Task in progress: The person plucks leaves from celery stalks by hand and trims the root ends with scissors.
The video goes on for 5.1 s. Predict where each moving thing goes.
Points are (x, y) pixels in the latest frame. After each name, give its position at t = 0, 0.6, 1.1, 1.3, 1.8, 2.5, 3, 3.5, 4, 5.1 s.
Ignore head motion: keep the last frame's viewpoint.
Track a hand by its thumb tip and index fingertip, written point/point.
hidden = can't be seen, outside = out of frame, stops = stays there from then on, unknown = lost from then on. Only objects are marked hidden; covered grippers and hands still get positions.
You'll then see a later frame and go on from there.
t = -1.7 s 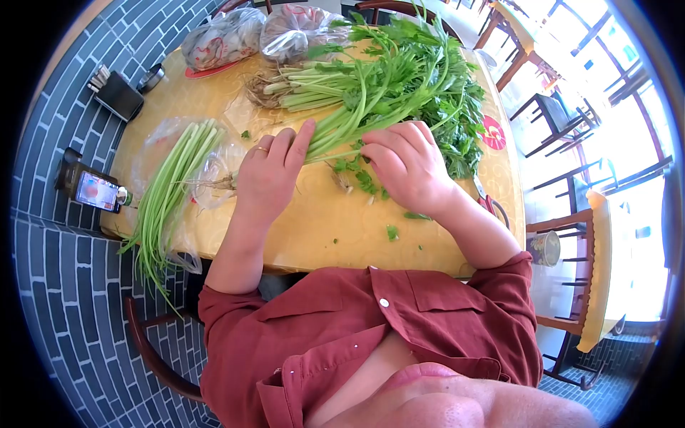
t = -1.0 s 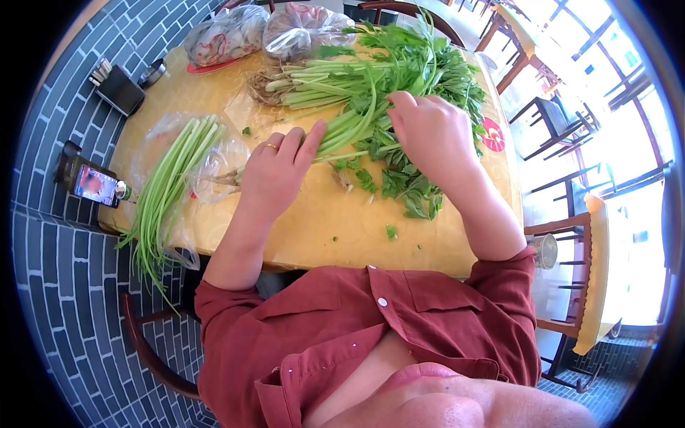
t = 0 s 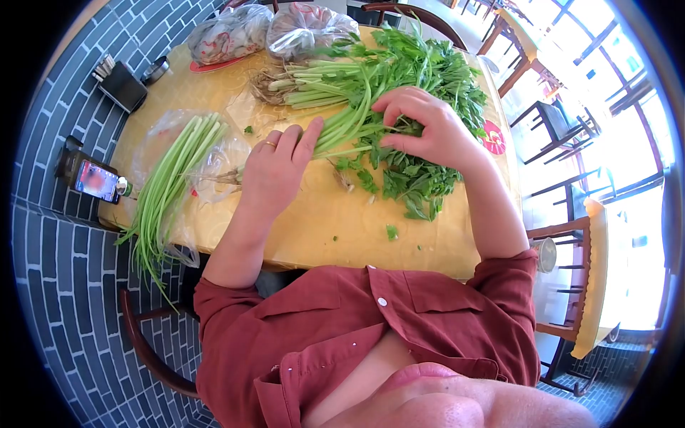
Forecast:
celery bunch with roots: (340, 127) (343, 130) (346, 131) (346, 128) (350, 129) (359, 138) (354, 143) (356, 141) stops
left hand: (295, 151)/(316, 119) (299, 154)/(320, 121) (304, 155)/(324, 121) (296, 154)/(320, 122) (303, 154)/(324, 122) (308, 159)/(335, 130) (316, 157)/(337, 129) (314, 158)/(339, 130) (306, 158)/(335, 127) (307, 160)/(336, 131)
right hand: (386, 138)/(396, 120) (380, 130)/(383, 118) (384, 118)/(379, 108) (403, 113)/(398, 98) (416, 117)/(417, 103) (383, 117)/(372, 112) (384, 122)/(384, 120) (376, 111)/(382, 109) (429, 61)/(423, 59) (428, 65)/(427, 63)

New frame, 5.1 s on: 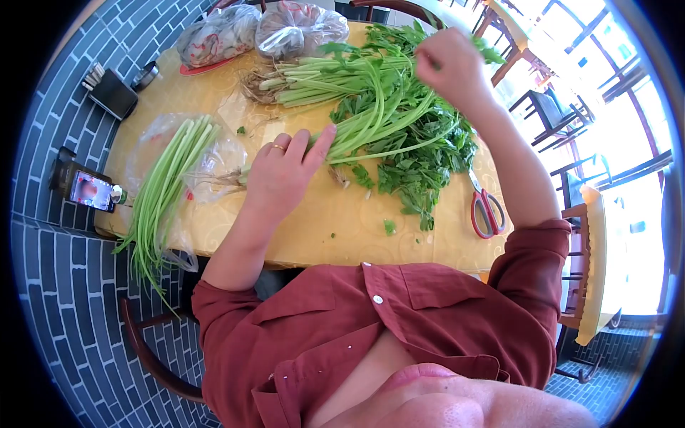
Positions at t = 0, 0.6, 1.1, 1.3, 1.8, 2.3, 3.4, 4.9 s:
right hand: (420, 57)/(419, 55) (402, 101)/(380, 81) (387, 100)/(375, 75) (391, 100)/(373, 83) (416, 57)/(407, 41) (405, 86)/(391, 77) (382, 82)/(368, 74) (398, 85)/(379, 75)

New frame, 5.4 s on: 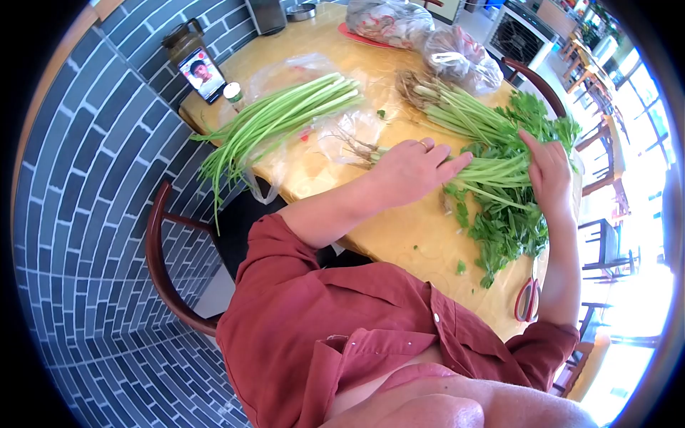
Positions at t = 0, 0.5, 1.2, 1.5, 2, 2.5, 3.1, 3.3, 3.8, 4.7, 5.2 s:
left hand: (434, 171)/(465, 155) (435, 170)/(471, 157) (436, 172)/(471, 161) (441, 173)/(473, 161) (430, 162)/(468, 150) stops
right hand: (537, 160)/(524, 134) (560, 169)/(558, 158) (566, 172)/(565, 165) (572, 177)/(572, 169) (569, 187)/(574, 163) (558, 181)/(562, 171) (560, 189)/(560, 178) (556, 196)/(557, 186) (584, 181)/(587, 158) (576, 209)/(578, 195) (568, 206)/(571, 192)

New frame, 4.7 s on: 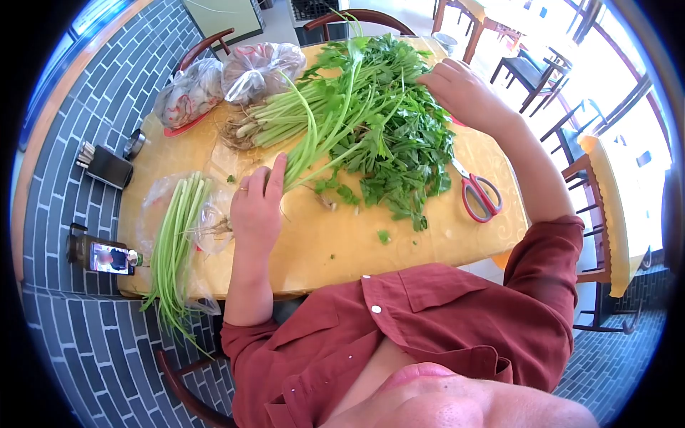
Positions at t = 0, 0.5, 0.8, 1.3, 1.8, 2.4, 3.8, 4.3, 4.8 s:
celery bunch with roots: (308, 148) (314, 149) (311, 150) (303, 144) (265, 121) (293, 123) (309, 152) (306, 136) (300, 135)
left hand: (268, 188)/(281, 156) (272, 189)/(286, 157) (271, 188)/(283, 157) (267, 188)/(275, 155) (270, 182)/(261, 155) (294, 180)/(292, 155) (307, 188)/(299, 150) (294, 188)/(290, 157) (287, 190)/(284, 164)
right hand: (433, 92)/(421, 79) (415, 102)/(409, 86) (389, 133)/(395, 128) (415, 134)/(403, 120) (371, 91)/(357, 69) (354, 78)/(354, 55) (364, 89)/(356, 85) (390, 70)/(387, 64) (382, 90)/(365, 84)

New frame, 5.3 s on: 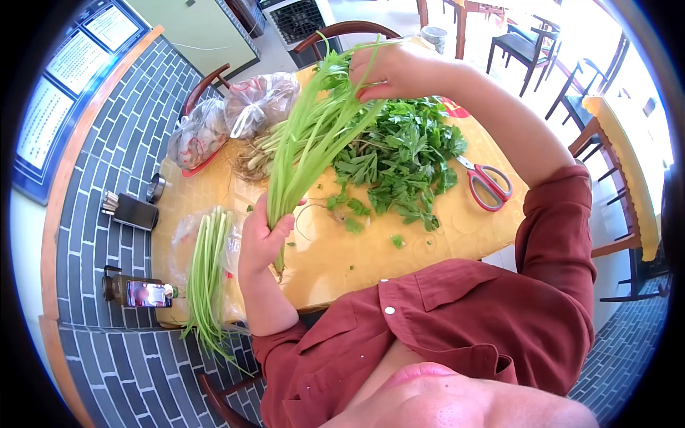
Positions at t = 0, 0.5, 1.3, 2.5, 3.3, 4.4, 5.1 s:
celery bunch with roots: (296, 160) (301, 159) (306, 158) (267, 159) (265, 166) (288, 169) (263, 174)
left hand: (292, 214)/(289, 193) (298, 213)/(293, 191) (301, 213)/(296, 189) (273, 216)/(273, 191) (272, 218)/(275, 196) (296, 220)/(298, 192) (267, 222)/(275, 196)
right hand: (367, 99)/(364, 89) (361, 102)/(359, 88) (363, 81)/(355, 77) (323, 84)/(333, 75) (336, 85)/(338, 70) (393, 45)/(392, 43) (340, 124)/(333, 115)

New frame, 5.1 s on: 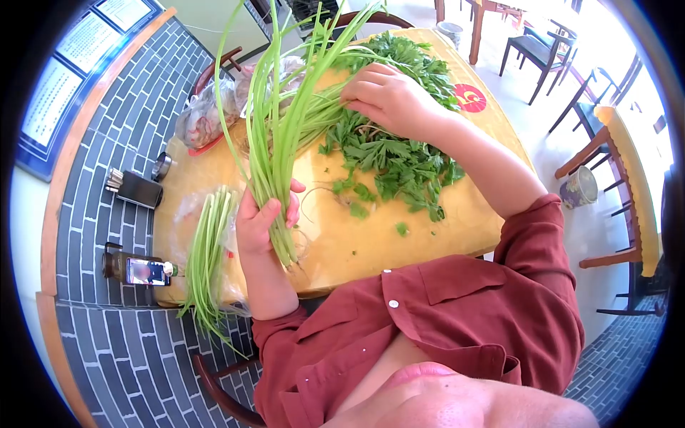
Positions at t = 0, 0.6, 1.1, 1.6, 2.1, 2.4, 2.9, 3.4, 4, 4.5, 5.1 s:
celery bunch with roots: (272, 152) (276, 147) (263, 145) (282, 143) (271, 143) (276, 145) (261, 145) (258, 141) (296, 196) (306, 221) (279, 223)
left hand: (273, 200)/(283, 174) (275, 199)/(284, 178) (266, 205)/(272, 174) (276, 205)/(282, 180) (271, 206)/(276, 177) (273, 204)/(280, 178) (263, 207)/(275, 180) (258, 217)/(275, 173) (283, 240)/(307, 202) (295, 265)/(315, 226) (274, 268)/(292, 225)
right hand: (352, 106)/(346, 97) (404, 77)/(399, 66) (392, 72)/(388, 71) (424, 41)/(417, 44) (382, 69)/(375, 52) (400, 58)/(394, 52) (405, 74)/(394, 61) (334, 42)/(316, 37) (424, 93)/(414, 89) (426, 110)/(425, 100) (409, 115)/(379, 82)

